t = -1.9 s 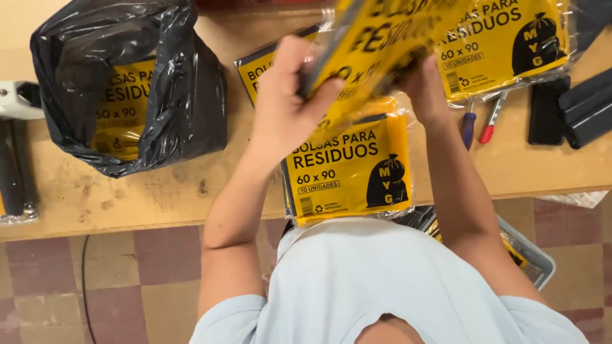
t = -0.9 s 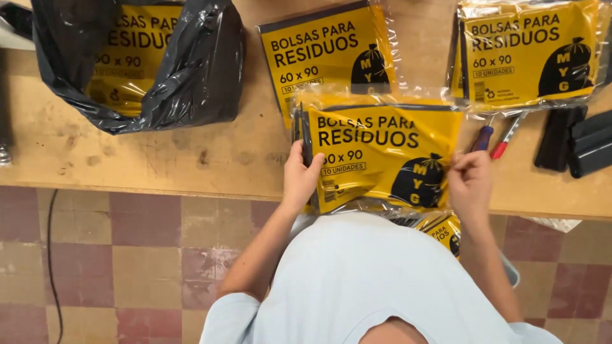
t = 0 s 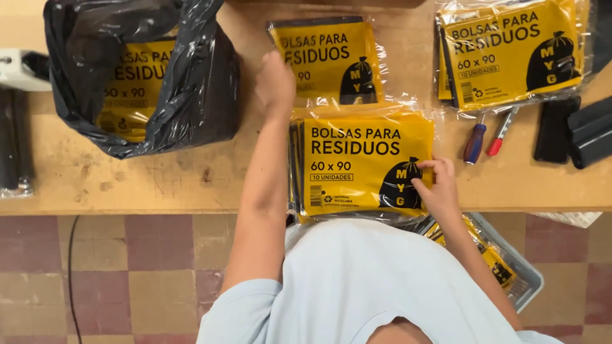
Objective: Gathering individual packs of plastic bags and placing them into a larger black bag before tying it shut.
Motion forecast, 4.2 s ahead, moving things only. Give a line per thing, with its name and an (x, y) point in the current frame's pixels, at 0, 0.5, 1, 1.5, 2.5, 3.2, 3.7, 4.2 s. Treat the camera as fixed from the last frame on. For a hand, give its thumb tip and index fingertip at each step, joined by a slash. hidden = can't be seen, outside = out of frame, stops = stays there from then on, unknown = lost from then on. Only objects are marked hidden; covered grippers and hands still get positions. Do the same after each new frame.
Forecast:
yellow pack of trash bags with dark top edge: (325, 63) (413, 124) (375, 160) (364, 159) (342, 157) (343, 169) (360, 189) (375, 199)
stack of yellow trash bag packs: (297, 164) (297, 164) (297, 164) (357, 160) (348, 154) (345, 165) (351, 175) (361, 184)
left hand: (287, 67)/(284, 68) (349, 123)/(329, 132) (319, 161)/(285, 148) (307, 151)/(289, 146) (305, 145)/(289, 142) (317, 221)/(279, 203) (298, 219)/(285, 221) (339, 199)/(325, 207)
right hand: (413, 179)/(420, 165) (452, 141)/(456, 131) (411, 157)/(437, 146) (402, 152)/(402, 153) (332, 182)/(340, 136) (346, 138)/(351, 100) (345, 111)/(346, 109) (347, 147)/(353, 120)

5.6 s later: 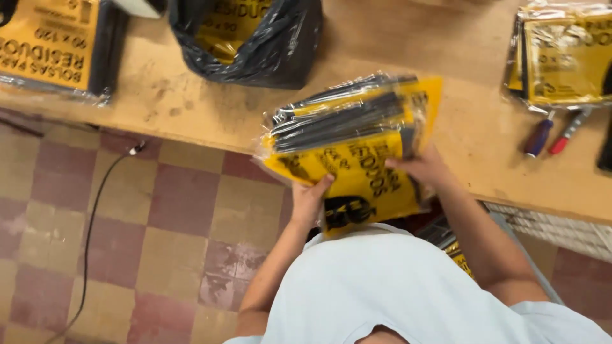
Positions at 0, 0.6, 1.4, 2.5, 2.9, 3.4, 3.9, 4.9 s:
yellow pack of trash bags: hidden (394, 52) (445, 33) (429, 93) (428, 104) (427, 106) (420, 113) (417, 118)
yellow pack of trash bags with dark top edge: (359, 182) (425, 103) (418, 102) (396, 134) (396, 134) hidden hidden hidden
stack of yellow trash bag packs: (352, 148) (396, 130) (394, 137) (413, 122) stops
left hand: (333, 174)/(319, 155) (411, 144)/(389, 168) (364, 102)/(350, 86) (366, 93)/(360, 93) (365, 103)/(356, 94) (365, 95)/(355, 91) (357, 112)/(356, 115) (393, 116)/(400, 90)
right hand: (387, 167)/(394, 142) (406, 76)/(402, 68) (469, 16)/(471, 14) (389, 125)/(406, 84) (383, 145)/(400, 98) (396, 137)/(414, 93) (404, 141)/(422, 95) (398, 148)/(421, 99)

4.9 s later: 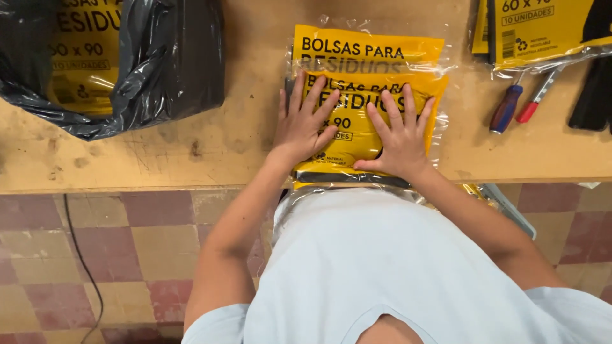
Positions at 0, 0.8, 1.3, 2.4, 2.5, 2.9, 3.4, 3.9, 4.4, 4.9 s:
left hand: (337, 127)/(341, 92) (329, 195)/(334, 115) (326, 154)/(329, 123) (319, 172)/(323, 131) (318, 172)/(320, 130) (346, 109)/(347, 89) (358, 91)/(360, 65) (348, 95)/(347, 64) (336, 93)/(330, 62) (313, 116)/(292, 90)
right hand: (348, 168)/(366, 105) (347, 163)/(365, 104) (360, 153)/(360, 117) (348, 177)/(347, 121) (349, 177)/(347, 121) (343, 151)/(360, 87) (357, 96)/(362, 65) (356, 107)/(369, 66) (359, 148)/(375, 83) (361, 144)/(397, 83)

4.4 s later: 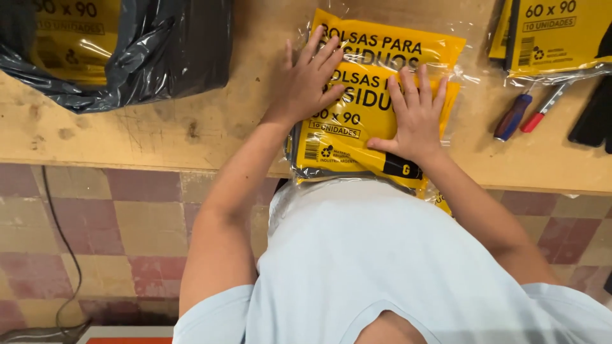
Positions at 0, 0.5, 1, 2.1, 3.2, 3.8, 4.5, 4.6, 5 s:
yellow pack of trash bags: (373, 122) (377, 121) (378, 120) (382, 113) (449, 119) (380, 104) (380, 106) (384, 108) (412, 133)
left hand: (347, 84)/(343, 50) (321, 106)/(301, 76) (307, 161)/(297, 164) (316, 129)/(296, 95) (353, 112)/(373, 103) (345, 109)/(324, 88) (327, 109)/(307, 97) (330, 110)/(306, 94) (331, 116)/(334, 106)
right hand: (366, 144)/(389, 77) (368, 139)/(410, 80) (432, 137)/(442, 146) (443, 121)/(455, 124) (556, 118)/(564, 87) (448, 95)/(449, 100) (433, 118)/(449, 110) (434, 117)/(446, 107) (452, 176)/(447, 139)

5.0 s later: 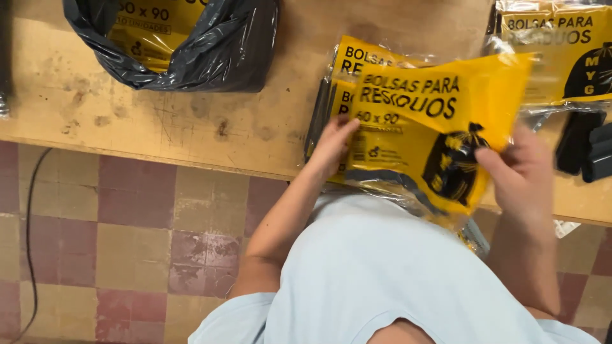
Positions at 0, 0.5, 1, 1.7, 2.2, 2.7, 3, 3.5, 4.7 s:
yellow pack of trash bags: (432, 129) (402, 139) (401, 142) (398, 146) (401, 150) (403, 154) (418, 156) (413, 154) (414, 100)
stack of yellow trash bag packs: (354, 110) (354, 110) (354, 110) (370, 124) (365, 128) (371, 125) (372, 126) (375, 130) (380, 93)
left hand: (357, 122)/(356, 118) (346, 132)/(333, 119) (350, 132)/(329, 126) (347, 144)/(331, 136) (355, 145)/(339, 134) (354, 155)/(332, 141) (375, 158)/(361, 138) (367, 155)/(339, 140) (368, 101)/(336, 91)
right hand: (475, 148)/(468, 121) (446, 164)/(453, 145) (426, 157)/(447, 148) (426, 151)/(446, 150) (424, 152)/(440, 150) (417, 161)/(430, 159) (432, 169)/(441, 169) (430, 164)/(439, 164) (433, 113)/(447, 108)

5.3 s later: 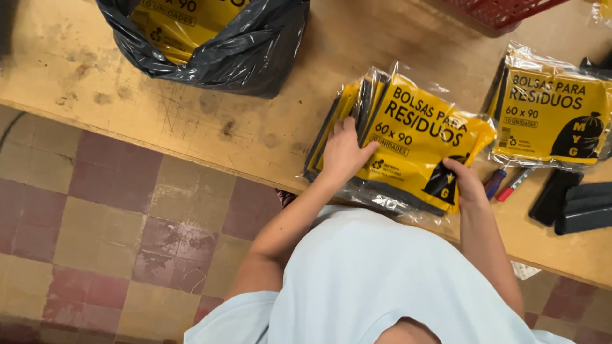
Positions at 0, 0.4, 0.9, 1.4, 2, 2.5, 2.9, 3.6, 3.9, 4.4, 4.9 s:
yellow pack of trash bags: (423, 145) (411, 156) (401, 166) (407, 160) (385, 164) (375, 163) (365, 164) (358, 190) (307, 218) (143, 151) (196, 38)
stack of yellow trash bag packs: (402, 145) (396, 154) (391, 163) (399, 159) (379, 164) (370, 165) (363, 166) (356, 192) (305, 219) (139, 148) (193, 39)
left hand: (378, 144)/(352, 122) (370, 140)/(334, 121) (359, 153)/(324, 140) (368, 150)/(345, 123) (363, 151)/(335, 115) (331, 120)/(321, 99) (319, 165)/(291, 151) (315, 193)/(306, 189) (262, 214)/(265, 207) (76, 177)/(70, 148) outside
right hand: (440, 156)/(447, 154) (424, 174)/(430, 174) (408, 179)/(426, 181) (427, 180)/(432, 176) (396, 188)/(395, 185) (398, 140)/(409, 129) (397, 118)/(404, 126) (366, 193)/(382, 168) (310, 212)/(324, 195) (188, 169)/(203, 138) (201, 65)/(203, 70)

